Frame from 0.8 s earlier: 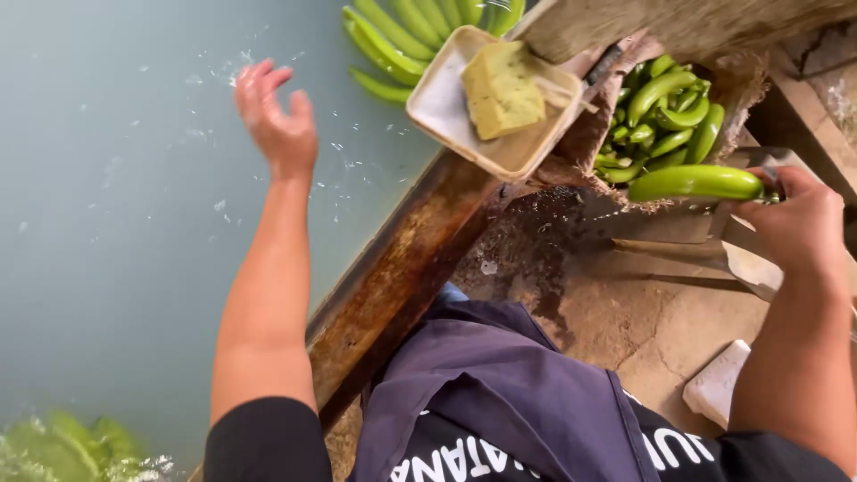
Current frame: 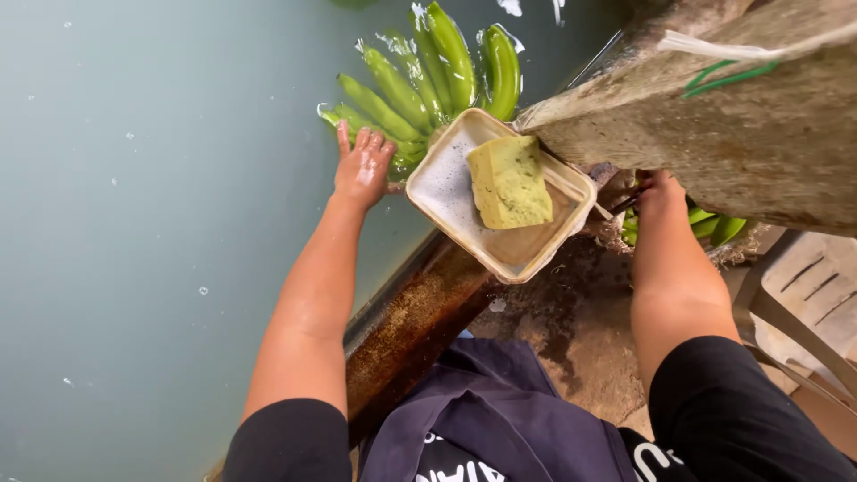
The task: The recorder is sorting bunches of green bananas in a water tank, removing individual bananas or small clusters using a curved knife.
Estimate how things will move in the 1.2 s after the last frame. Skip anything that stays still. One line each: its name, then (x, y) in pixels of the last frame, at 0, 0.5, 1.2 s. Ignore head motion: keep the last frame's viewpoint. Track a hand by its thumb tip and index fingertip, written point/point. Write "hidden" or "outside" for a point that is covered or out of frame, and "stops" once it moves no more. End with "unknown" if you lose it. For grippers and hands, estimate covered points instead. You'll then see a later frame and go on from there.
large bunch of green bananas: (428, 91) (387, 149) (315, 228)
small curved knife: (629, 201) (682, 277) (572, 324)
left hand: (396, 189)/(391, 147) (418, 199)/(387, 159) (249, 251)/(290, 232)
right hand: (654, 158)/(656, 163) (680, 215)/(682, 214) (551, 326)/(545, 313)

